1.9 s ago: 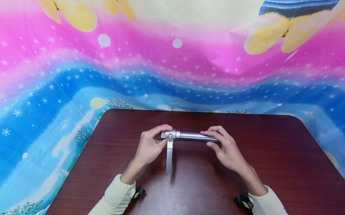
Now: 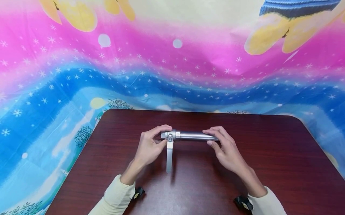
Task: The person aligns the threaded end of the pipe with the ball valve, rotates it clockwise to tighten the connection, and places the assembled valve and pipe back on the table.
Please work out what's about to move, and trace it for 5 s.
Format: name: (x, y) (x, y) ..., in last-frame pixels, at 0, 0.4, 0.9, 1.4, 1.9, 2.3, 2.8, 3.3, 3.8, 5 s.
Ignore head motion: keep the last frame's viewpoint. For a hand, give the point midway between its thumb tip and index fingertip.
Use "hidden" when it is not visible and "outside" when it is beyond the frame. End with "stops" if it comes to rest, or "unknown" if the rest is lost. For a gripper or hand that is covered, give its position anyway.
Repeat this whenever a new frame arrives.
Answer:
right hand: (208, 137) (208, 136) (207, 141) (206, 140) (206, 140) (207, 146) (206, 142) (206, 139) (205, 144) (206, 140)

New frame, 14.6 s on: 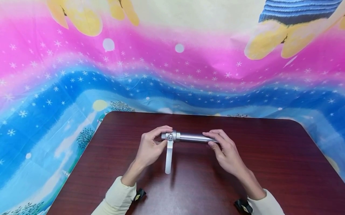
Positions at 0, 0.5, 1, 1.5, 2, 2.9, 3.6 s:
steel ball valve with lever handle: (170, 138) (170, 137) (170, 138) (171, 139) (171, 140) (169, 145) (170, 147)
threaded steel pipe: (199, 139) (199, 139) (199, 138) (200, 140) (199, 142) (197, 144) (196, 147)
left hand: (172, 136) (172, 136) (172, 136) (172, 138) (172, 138) (171, 143) (170, 145)
right hand: (208, 139) (208, 140) (208, 140) (208, 140) (207, 142) (203, 146) (201, 148)

